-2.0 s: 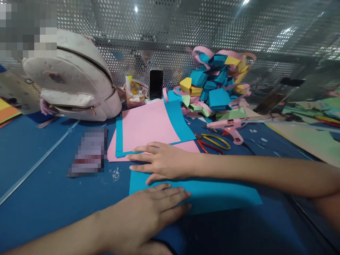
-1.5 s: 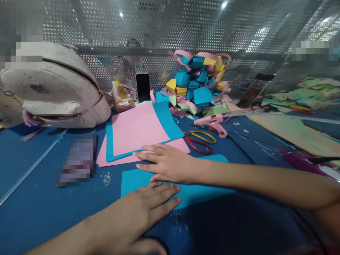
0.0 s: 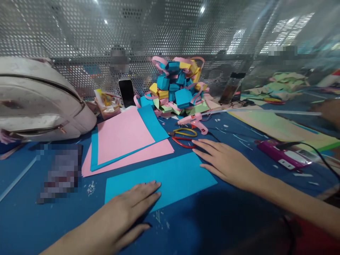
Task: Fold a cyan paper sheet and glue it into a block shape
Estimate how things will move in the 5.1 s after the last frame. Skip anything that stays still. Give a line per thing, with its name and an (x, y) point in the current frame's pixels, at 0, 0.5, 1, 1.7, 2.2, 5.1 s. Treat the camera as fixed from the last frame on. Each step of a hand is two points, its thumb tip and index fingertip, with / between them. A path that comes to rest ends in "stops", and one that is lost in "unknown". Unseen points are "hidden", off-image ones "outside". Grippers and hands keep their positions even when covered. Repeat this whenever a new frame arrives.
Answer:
cyan paper sheet: (162, 181) (160, 183) (160, 177) (166, 204) (154, 188) (158, 183)
left hand: (146, 224)/(164, 195) (141, 210)/(156, 193) (140, 192)/(147, 191) (147, 196)/(145, 184) (125, 180)/(144, 163) (113, 213)/(130, 187)
right hand: (201, 162)/(193, 151) (190, 195)/(175, 183) (189, 192)/(179, 184) (191, 175)/(186, 166) (169, 175)/(157, 173) (201, 156)/(193, 152)

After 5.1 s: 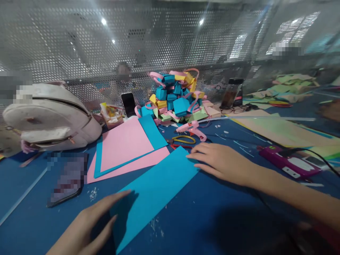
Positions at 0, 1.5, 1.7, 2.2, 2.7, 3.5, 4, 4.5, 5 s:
cyan paper sheet: (153, 190) (169, 201) (171, 201) (159, 208) (138, 203) (157, 197) (141, 197) (146, 192) (139, 193)
left hand: (111, 217)/(126, 193) (125, 220)/(137, 187) (126, 219)/(137, 184) (127, 196)/(135, 187) (140, 182)/(150, 172) (106, 215)/(127, 181) (107, 175)/(126, 162) unknown
right hand: (195, 164)/(188, 160) (183, 177)/(177, 172) (182, 180)/(180, 174) (183, 167)/(181, 173) (177, 174)/(175, 180) (188, 160)/(183, 162) (188, 170)/(183, 172) (191, 163)/(186, 165) (189, 201)/(186, 200)

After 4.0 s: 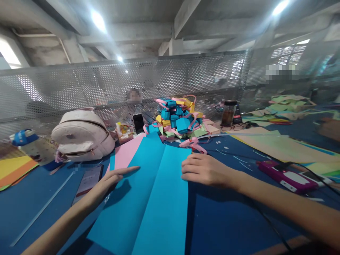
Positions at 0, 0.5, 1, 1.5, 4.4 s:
cyan paper sheet: (150, 195) (154, 192) (149, 191) (158, 209) (147, 200)
right hand: (187, 174)/(183, 177) (188, 169)/(186, 172) (186, 196)/(185, 198) (187, 219)/(193, 217) (167, 191)/(174, 192)

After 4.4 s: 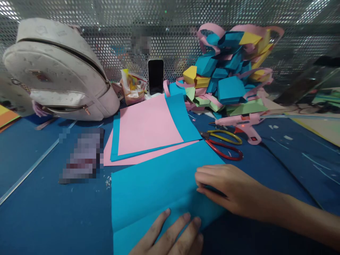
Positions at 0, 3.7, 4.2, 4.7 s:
cyan paper sheet: (165, 195) (175, 198) (175, 193) (179, 194)
right hand: (197, 188)/(210, 193) (280, 227)/(246, 210) (294, 213)/(260, 195) (263, 206)/(267, 211)

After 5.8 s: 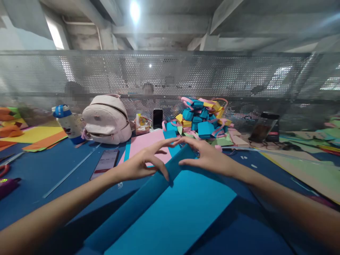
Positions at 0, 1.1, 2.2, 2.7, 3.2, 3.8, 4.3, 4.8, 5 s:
cyan paper sheet: (167, 209) (178, 216) (174, 205) (171, 198) (174, 202) (177, 202) (181, 204) (181, 206) (181, 204)
left hand: (164, 165)/(174, 176) (142, 197)/(151, 182) (163, 221)/(166, 200) (161, 217)/(166, 204) (160, 218)/(165, 205) (164, 226)/(169, 202) unknown
right hand: (179, 162)/(174, 144) (177, 195)/(171, 183) (175, 202)/(160, 190) (150, 192)/(141, 185) (143, 193)/(136, 184) (192, 184)/(182, 176) (209, 180)/(198, 172) (213, 181)/(204, 174) (210, 182)/(202, 173)

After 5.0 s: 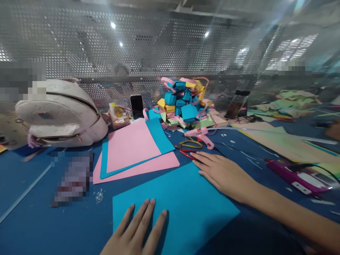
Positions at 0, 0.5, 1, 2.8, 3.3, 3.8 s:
cyan paper sheet: (174, 205) (167, 213) (167, 206) (158, 192) stops
left hand: outside/(168, 212) outside/(169, 228) outside/(171, 226) unknown
right hand: (200, 171)/(191, 163) outside/(180, 224) (203, 235)/(184, 219) (171, 185)/(179, 186) stops

